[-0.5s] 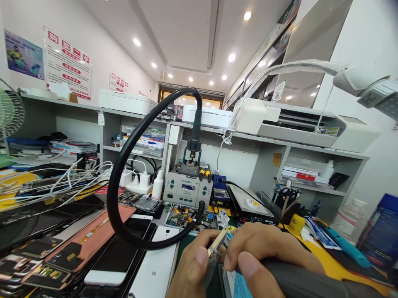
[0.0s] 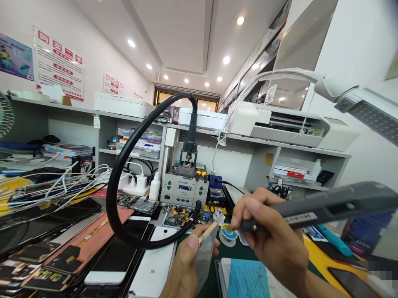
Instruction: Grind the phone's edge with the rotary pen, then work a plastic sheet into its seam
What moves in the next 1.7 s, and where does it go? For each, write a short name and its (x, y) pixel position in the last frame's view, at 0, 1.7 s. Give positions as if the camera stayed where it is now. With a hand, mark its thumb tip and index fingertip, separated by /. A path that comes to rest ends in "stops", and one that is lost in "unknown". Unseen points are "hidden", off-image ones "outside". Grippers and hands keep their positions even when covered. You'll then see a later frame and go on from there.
white and gold smartphone: (205, 252) (237, 241)
gray rotary grinding pen: (317, 210) (295, 258)
left hand: (193, 229)/(217, 232) (252, 257)/(233, 231)
right hand: (247, 198)/(247, 221) (260, 239)/(256, 233)

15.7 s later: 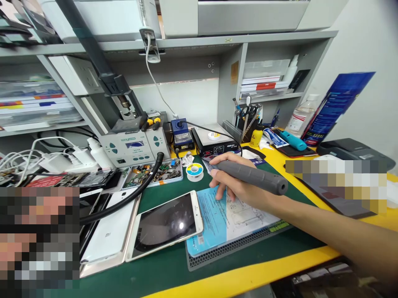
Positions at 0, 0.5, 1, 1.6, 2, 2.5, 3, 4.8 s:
white and gold smartphone: (165, 224) (165, 224) (165, 224) (165, 224) (165, 224) (184, 214) (169, 224) (169, 224)
gray rotary grinding pen: (250, 176) (266, 169) (267, 169) (266, 170) (266, 170) (265, 170) stops
right hand: (210, 171)/(210, 166) (223, 153)/(225, 150) (225, 154)/(226, 151) (225, 156)/(225, 153) (226, 156)/(227, 153) (225, 157)/(224, 154) (223, 158)/(223, 154) (221, 161)/(221, 158)

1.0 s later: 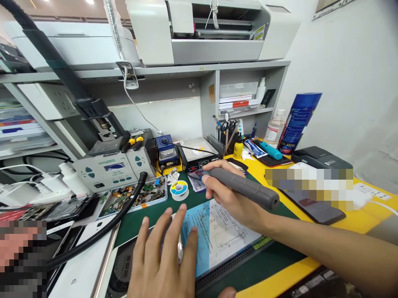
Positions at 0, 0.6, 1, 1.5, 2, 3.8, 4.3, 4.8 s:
white and gold smartphone: (142, 258) (142, 258) (142, 258) (159, 246) (137, 265) stops
left hand: (213, 281)/(196, 232) (229, 265)/(203, 216) (208, 241)/(196, 217) (177, 224)/(175, 227) (212, 248)/(202, 214) unknown
right hand: (202, 175)/(204, 171) (203, 176)/(203, 172) (204, 176)/(205, 172) (203, 177)/(203, 174) (201, 178)/(202, 174) (198, 181)/(200, 178) stops

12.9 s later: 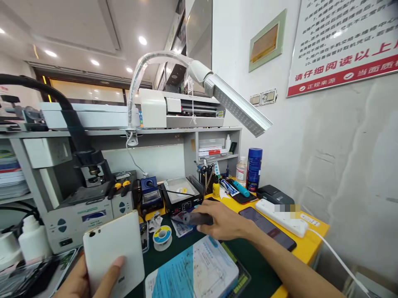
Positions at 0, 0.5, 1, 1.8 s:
gray rotary grinding pen: (195, 219) (187, 229) (189, 238) (189, 238)
thin plastic sheet: (182, 226) (182, 226) (182, 226) (180, 217)
right hand: (201, 229)/(194, 219) (193, 240)/(191, 233) (183, 217)/(185, 210) (181, 217)/(183, 213)

